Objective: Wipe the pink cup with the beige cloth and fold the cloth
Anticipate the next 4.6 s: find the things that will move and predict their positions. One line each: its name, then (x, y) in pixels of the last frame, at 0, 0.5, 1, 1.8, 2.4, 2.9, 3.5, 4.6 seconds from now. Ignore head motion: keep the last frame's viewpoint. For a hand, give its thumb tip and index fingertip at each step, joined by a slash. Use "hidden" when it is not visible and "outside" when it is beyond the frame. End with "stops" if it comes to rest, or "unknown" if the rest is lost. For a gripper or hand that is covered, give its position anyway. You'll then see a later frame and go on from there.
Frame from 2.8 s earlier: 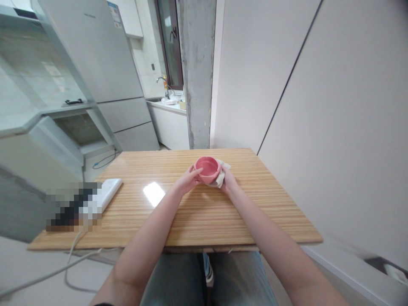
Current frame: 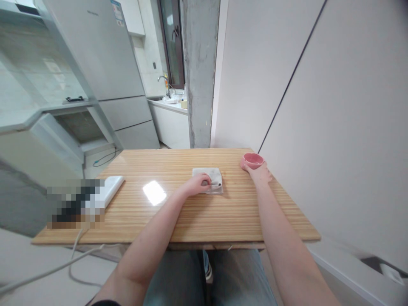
beige cloth: (208, 179) (203, 173) (204, 174) (204, 176) (203, 175) (197, 173) (203, 170) (209, 185)
left hand: (210, 187)/(211, 188) (190, 162)/(189, 162) (177, 163)/(176, 161) (180, 170)/(178, 170) (177, 170)/(176, 172) (172, 167)/(169, 162) (204, 174)/(209, 168) (204, 174)/(203, 168)

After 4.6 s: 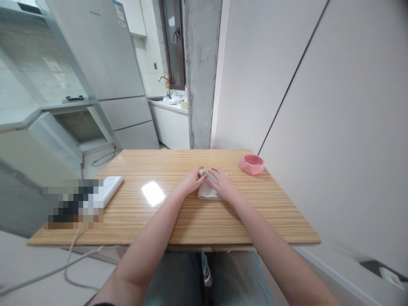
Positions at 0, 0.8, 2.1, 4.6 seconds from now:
pink cup: (252, 165) (252, 165) (250, 162) (135, 169)
beige cloth: (208, 186) (273, 195) (273, 195) (187, 193)
left hand: (204, 175)/(202, 168) (202, 176)/(203, 174) (202, 177)/(202, 178) unknown
right hand: (209, 180)/(207, 172) (218, 172)/(215, 164) (246, 164)/(247, 163) (197, 178)/(194, 170)

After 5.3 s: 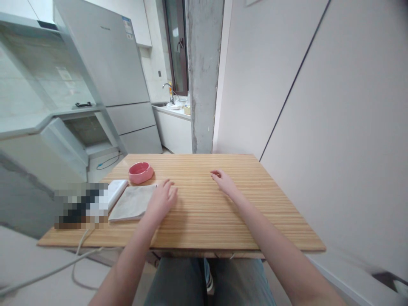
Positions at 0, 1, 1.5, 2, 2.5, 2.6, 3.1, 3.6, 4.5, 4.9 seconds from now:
pink cup: (141, 173) (141, 173) (141, 173) (186, 170) (207, 175) (207, 177) (207, 177) hidden hidden (199, 168)
beige cloth: (134, 202) (134, 202) (134, 202) (134, 202) (134, 202) (134, 202) (154, 205) (212, 185) (213, 174) (209, 176)
left hand: (175, 190)/(175, 187) (216, 181)/(220, 176) (162, 165)/(157, 160) (192, 176)/(188, 176) (214, 185)/(214, 177) (187, 179)/(189, 170) (151, 201)/(137, 188) (205, 172)/(203, 156) unknown
right hand: (212, 176)/(210, 174) (215, 178)/(210, 176) (212, 174)/(211, 173) (215, 171)/(214, 171) (216, 172)/(215, 171) (216, 172)/(215, 171) (222, 169)/(217, 170) (213, 175)/(208, 172) (208, 183)/(203, 174) (208, 182)/(200, 175)

